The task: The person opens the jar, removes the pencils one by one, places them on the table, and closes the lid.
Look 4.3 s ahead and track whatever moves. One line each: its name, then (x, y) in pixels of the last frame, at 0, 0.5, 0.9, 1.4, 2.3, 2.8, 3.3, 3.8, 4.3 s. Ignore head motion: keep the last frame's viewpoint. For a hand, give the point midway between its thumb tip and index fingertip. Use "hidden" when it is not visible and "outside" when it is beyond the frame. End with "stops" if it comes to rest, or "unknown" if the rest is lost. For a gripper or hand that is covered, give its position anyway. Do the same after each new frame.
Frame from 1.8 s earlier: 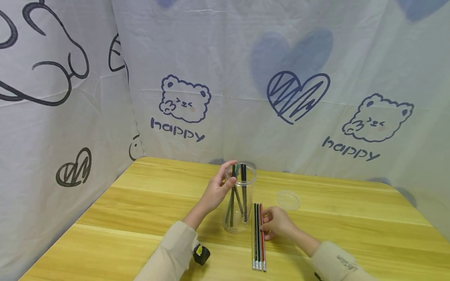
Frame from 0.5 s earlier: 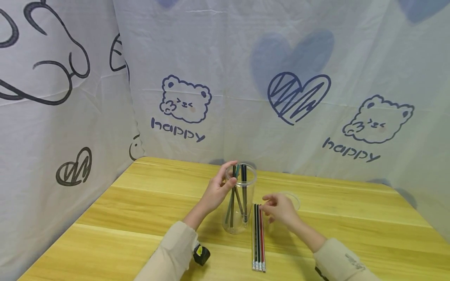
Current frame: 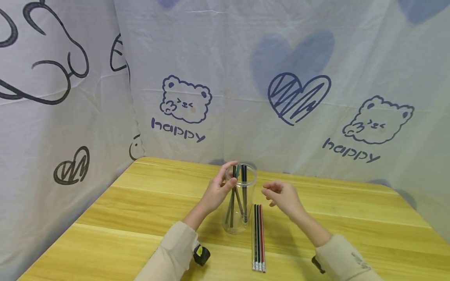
blue striped pencil: (238, 196) (238, 196) (238, 196) (238, 196) (241, 194) (243, 194) (244, 194) (248, 187) (253, 174)
right hand: (259, 186) (257, 172) (247, 169) (238, 174) (235, 181) (237, 180) (240, 179) (250, 163) (260, 155)

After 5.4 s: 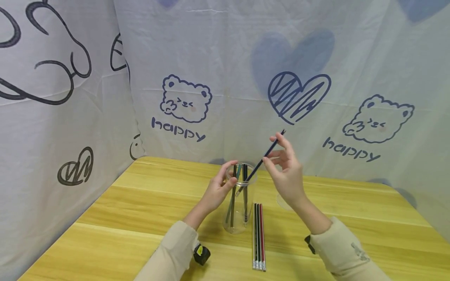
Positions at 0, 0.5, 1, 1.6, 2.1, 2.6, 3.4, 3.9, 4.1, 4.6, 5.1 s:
blue striped pencil: (262, 162) (271, 155) (286, 151) (283, 170) (274, 196) (272, 216) (268, 232) (266, 233) (265, 233) stops
right hand: (266, 145) (275, 145) (289, 139) (285, 153) (272, 176) (267, 195) (262, 210) (261, 211) (260, 212) (259, 214) (259, 216)

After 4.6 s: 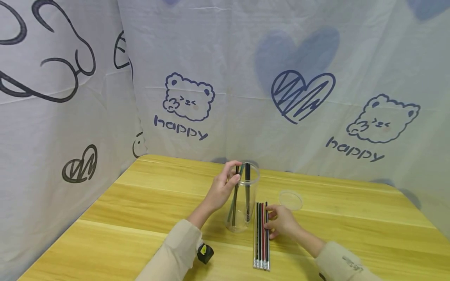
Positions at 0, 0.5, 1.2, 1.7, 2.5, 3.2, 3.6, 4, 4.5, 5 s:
blue striped pencil: hidden hidden (247, 192) (247, 192) (247, 192) (247, 190) (257, 170) (274, 155) (303, 153) (282, 186)
right hand: (262, 214) (261, 216) (260, 205) (257, 180) (245, 168) (246, 166) (263, 147) (285, 138) (316, 134) (282, 161)

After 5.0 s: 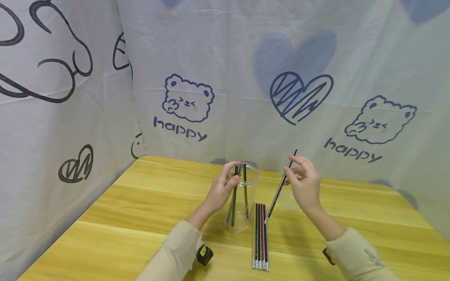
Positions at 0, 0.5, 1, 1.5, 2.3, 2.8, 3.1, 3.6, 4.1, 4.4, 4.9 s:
blue striped pencil: (281, 186) (275, 229) (272, 232) stops
dark blue striped pencil: (246, 193) (246, 193) (246, 193) (246, 193) (246, 193) (246, 193) (246, 193) (246, 193) (249, 190) (256, 171) (275, 154)
right hand: (281, 162) (266, 201) (265, 208) (264, 211) (263, 194) (257, 163) (247, 164) (242, 168) (246, 166) (262, 145) (284, 135)

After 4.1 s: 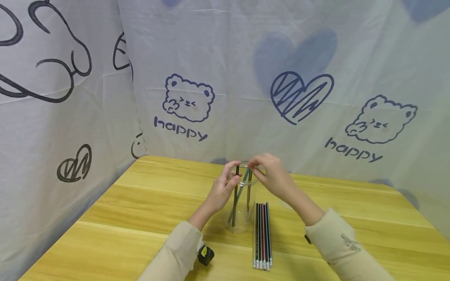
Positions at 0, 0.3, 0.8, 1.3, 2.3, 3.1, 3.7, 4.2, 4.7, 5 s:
dark blue striped pencil: (249, 190) (256, 172) (275, 154) (288, 148) (287, 173) (278, 197) (275, 218) (273, 228) (272, 230) (272, 232)
right hand: (247, 166) (262, 145) (284, 135) (299, 128) (289, 149) (274, 171) (270, 190) (267, 200) (265, 202) (265, 206)

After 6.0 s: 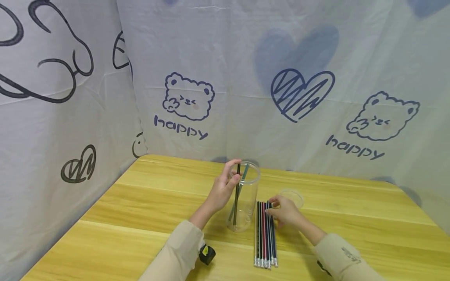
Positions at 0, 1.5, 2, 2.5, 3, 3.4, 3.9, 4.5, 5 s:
black and yellow pencil: (236, 194) (236, 194) (236, 194) (236, 194) (237, 194) (239, 196) (239, 196) (244, 185) (252, 172)
right hand: (265, 203) (261, 163) (248, 161) (238, 165) (238, 166) (240, 169) (240, 170) (245, 161) (254, 148)

